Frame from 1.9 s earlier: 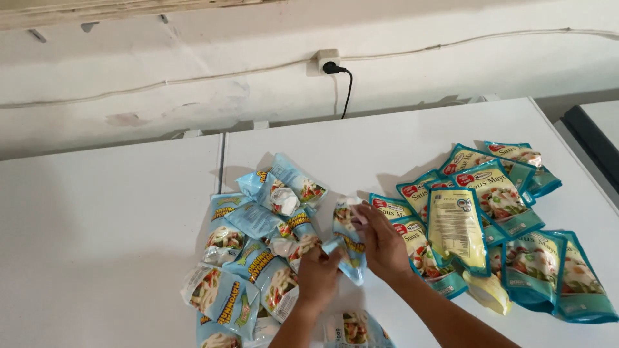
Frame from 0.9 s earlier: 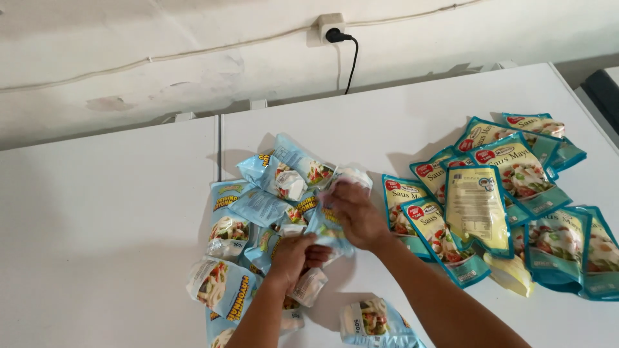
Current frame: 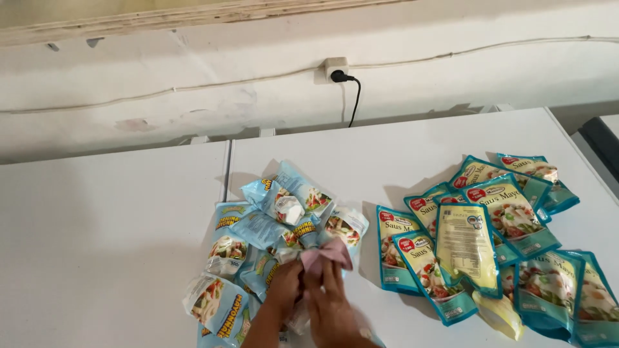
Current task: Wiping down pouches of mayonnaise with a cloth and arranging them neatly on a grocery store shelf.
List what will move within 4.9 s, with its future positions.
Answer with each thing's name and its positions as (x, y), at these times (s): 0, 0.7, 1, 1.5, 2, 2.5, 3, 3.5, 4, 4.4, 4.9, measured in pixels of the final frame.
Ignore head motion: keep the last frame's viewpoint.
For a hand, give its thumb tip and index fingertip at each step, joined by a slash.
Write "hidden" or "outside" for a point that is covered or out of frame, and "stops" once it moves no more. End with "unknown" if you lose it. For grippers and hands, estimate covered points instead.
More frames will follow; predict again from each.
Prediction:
pink cloth: (326, 255) (319, 219) (347, 196) (354, 216) (362, 236) (333, 247) (303, 257) (337, 241) (349, 233) (311, 283) (319, 282)
light blue mayonnaise pouch: (339, 244) (339, 259) (338, 257) (337, 255) (345, 257) (350, 248) (335, 260) (327, 268) (324, 272) (332, 265) (332, 264)
left hand: (302, 261)/(312, 266) (310, 271)/(316, 284) (305, 270)/(310, 285) (305, 261)/(310, 265) (312, 251)/(320, 265) (311, 242)/(342, 246) (311, 280)/(325, 270) (279, 252)/(330, 257) (278, 251)/(326, 256) (285, 255)/(326, 256) (302, 264)/(325, 266)
right hand: (314, 290)/(311, 267) (332, 226)/(330, 213) (348, 205)/(351, 199) (356, 241)/(354, 221) (333, 291)/(347, 248) (381, 216)/(365, 210) (329, 282)/(311, 266) (317, 283)/(309, 266) (340, 255)/(342, 239) (315, 297)/(309, 283) (334, 287)/(332, 273)

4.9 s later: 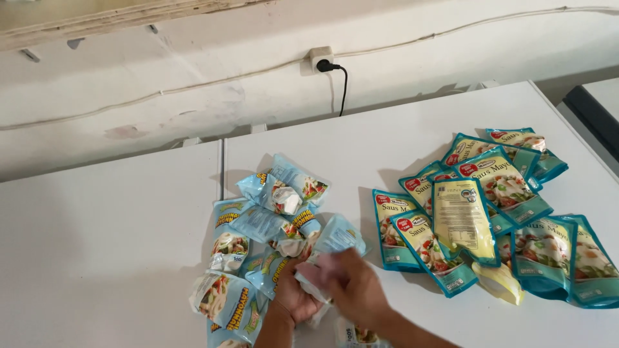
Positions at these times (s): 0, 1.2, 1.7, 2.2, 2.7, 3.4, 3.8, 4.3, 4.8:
pink cloth: (319, 271) (365, 236) (342, 222) (349, 217) (360, 217) (388, 241) (358, 245) hidden hidden
light blue mayonnaise pouch: (331, 253) (346, 258) (341, 264) (348, 263) (347, 260) (352, 248) (334, 243) (364, 235) (348, 242)
left hand: (301, 256)/(324, 256) (321, 233)/(334, 240) (311, 242)/(324, 240) (311, 245)/(324, 237) (312, 238)/(333, 230) (341, 236)/(354, 232) (337, 236)/(324, 220) (341, 217)/(321, 215) (318, 202)/(333, 205)
right hand: (334, 273)/(331, 261) (360, 229)/(361, 217) (340, 212)/(341, 212) (354, 207)/(356, 206) (369, 208)/(369, 198) (388, 233)/(386, 226) (371, 247)/(363, 238) (373, 225)/(353, 233) (371, 207)/(351, 217)

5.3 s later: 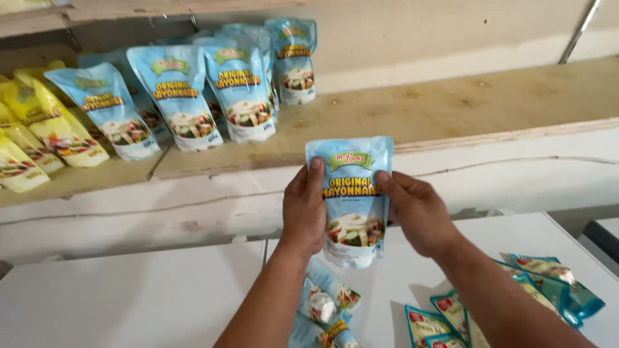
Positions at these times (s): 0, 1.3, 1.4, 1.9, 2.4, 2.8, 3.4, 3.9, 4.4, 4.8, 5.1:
pink cloth: hidden (343, 81) (327, 102) hidden hidden hidden hidden hidden hidden hidden hidden
light blue mayonnaise pouch: (351, 200) (297, 65) (297, 65) (306, 84) (302, 80) (291, 80) (293, 83) (295, 87) stops
left hand: (318, 162)/(335, 163) (313, 79)/(297, 60) (326, 108)/(321, 91) (304, 128)/(281, 114) (304, 126)/(282, 117) (306, 128)/(287, 129) (305, 127)/(289, 130) (306, 127)/(289, 125) (304, 126)/(289, 124) (287, 121)/(288, 131) (305, 179)/(312, 173)
right hand: (384, 175)/(366, 184) (348, 92)/(359, 50) (331, 118)/(342, 63) (312, 108)/(328, 78) (295, 84)/(297, 85) (282, 81)/(282, 80) (285, 86)/(288, 73) (292, 86)/(292, 80) (297, 98)/(312, 87) (307, 143)/(307, 128) (312, 223)/(308, 181)

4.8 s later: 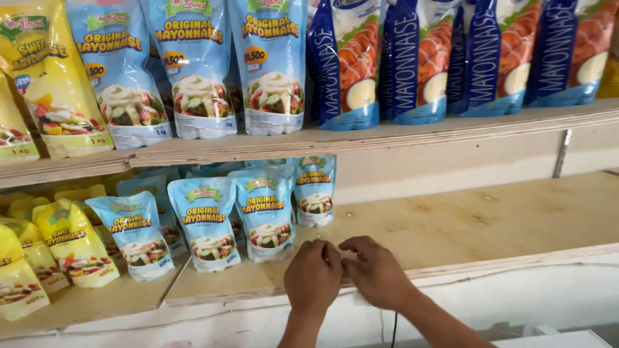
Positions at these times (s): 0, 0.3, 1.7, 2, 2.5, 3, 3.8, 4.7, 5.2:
left hand: (329, 245)/(329, 254) (353, 313)/(357, 303) outside outside outside outside outside outside outside
right hand: (347, 267)/(344, 248) outside/(356, 316) outside outside outside outside outside outside outside

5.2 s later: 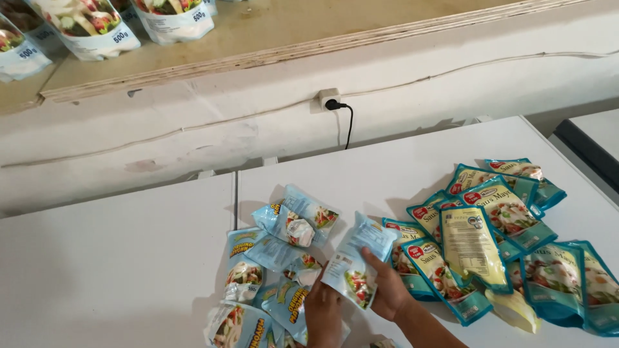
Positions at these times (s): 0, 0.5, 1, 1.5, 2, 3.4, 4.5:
pink cloth: (366, 251) (364, 244) (366, 255) (327, 269) (357, 248) (400, 289) (375, 249)
light blue mayonnaise pouch: (359, 260) (349, 286) (336, 282) (334, 263) (325, 263) (362, 247) (359, 161)
left hand: (333, 284)/(331, 267) (319, 291)/(327, 278) (308, 275)/(323, 258) (304, 267)/(320, 259) (301, 260)/(321, 246) (332, 220)/(344, 220) (336, 94)/(354, 107)
right hand: (365, 250)/(352, 254) (365, 257)/(365, 245) (367, 258)/(368, 248) (339, 278)/(339, 271) (356, 263)/(359, 249) (392, 266)/(385, 265) (390, 202)/(364, 219)

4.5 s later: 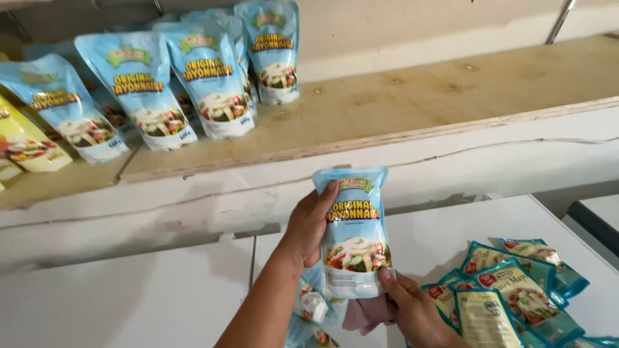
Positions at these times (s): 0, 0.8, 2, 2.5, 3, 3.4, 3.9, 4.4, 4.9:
pink cloth: (368, 313) (326, 123) (293, 111) (289, 110) (293, 110) (290, 108) (288, 116) (286, 128) hidden
light blue mayonnaise pouch: (354, 232) (279, 69) (262, 66) (266, 70) (263, 67) (262, 67) (252, 55) (248, 64) (248, 64)
left hand: (333, 182)/(350, 188) (260, 18)/(261, 12) (243, 0)/outside outside (243, 2)/outside (242, 5)/outside (294, 86)/(275, 48) (294, 195)/(291, 170) (313, 329)/(303, 316)
right hand: (383, 270)/(360, 283) (305, 101)/(310, 106) (284, 88)/(282, 95) (288, 88)/(285, 95) (290, 99)/(290, 103) (291, 97)/(290, 102) (293, 101)/(293, 92) (292, 135)/(281, 123) (325, 327)/(315, 321)

